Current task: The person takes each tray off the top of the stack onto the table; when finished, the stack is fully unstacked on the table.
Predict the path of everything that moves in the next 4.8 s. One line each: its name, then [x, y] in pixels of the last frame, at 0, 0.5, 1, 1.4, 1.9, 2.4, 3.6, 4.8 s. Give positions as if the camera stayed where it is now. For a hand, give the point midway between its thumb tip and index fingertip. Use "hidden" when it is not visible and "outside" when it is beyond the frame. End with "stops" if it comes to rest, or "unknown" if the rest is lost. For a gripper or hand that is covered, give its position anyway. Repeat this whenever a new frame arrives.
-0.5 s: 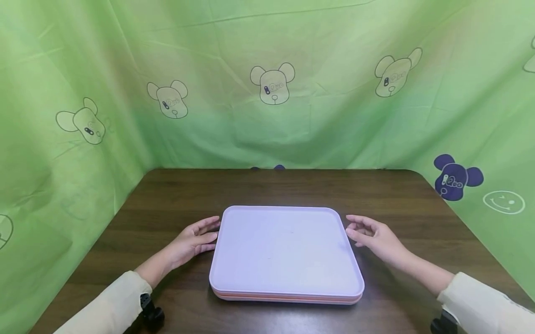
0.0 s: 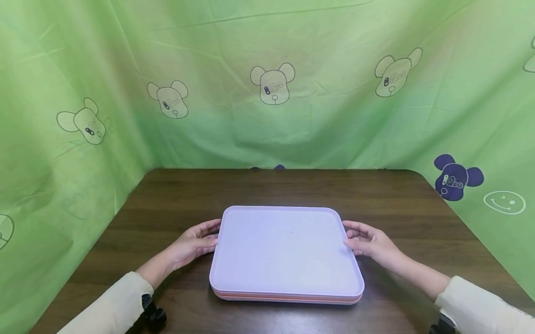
lavender plastic tray: [284, 247] [284, 247] [284, 247] [284, 247] [286, 244] [287, 241] [287, 210] [288, 177]
right hand: [358, 233] [357, 237] [356, 239] [357, 237] [358, 231] [358, 225] [352, 200] [348, 169]

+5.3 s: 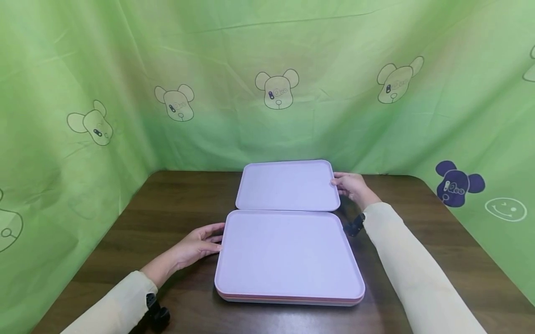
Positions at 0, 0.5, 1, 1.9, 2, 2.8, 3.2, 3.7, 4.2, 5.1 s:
right hand: [345, 178] [344, 179] [343, 181] [342, 189] [343, 189] [342, 192] [344, 191] [349, 191] [356, 199] [359, 228]

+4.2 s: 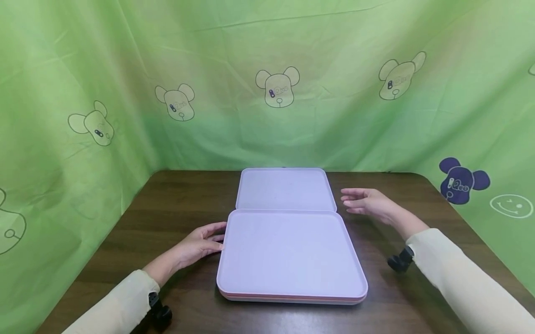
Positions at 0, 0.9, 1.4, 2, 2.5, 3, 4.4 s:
lavender plastic tray: [288, 250] [288, 250] [288, 250] [288, 250] [288, 250] [290, 248] [310, 244]
right hand: [358, 197] [362, 226] [360, 235] [359, 238] [359, 237] [361, 232] [378, 227]

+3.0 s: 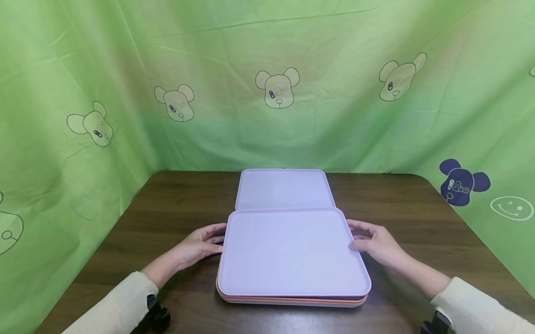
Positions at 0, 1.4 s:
lavender plastic tray: [289, 250] [309, 246]
right hand: [361, 234] [378, 228]

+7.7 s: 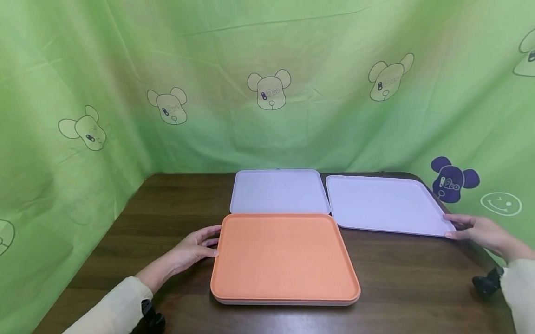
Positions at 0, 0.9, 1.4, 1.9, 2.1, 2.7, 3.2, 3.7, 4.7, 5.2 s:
lavender plastic tray: [385, 203] [375, 195] stops
right hand: [456, 224] [448, 211] [446, 209] unknown

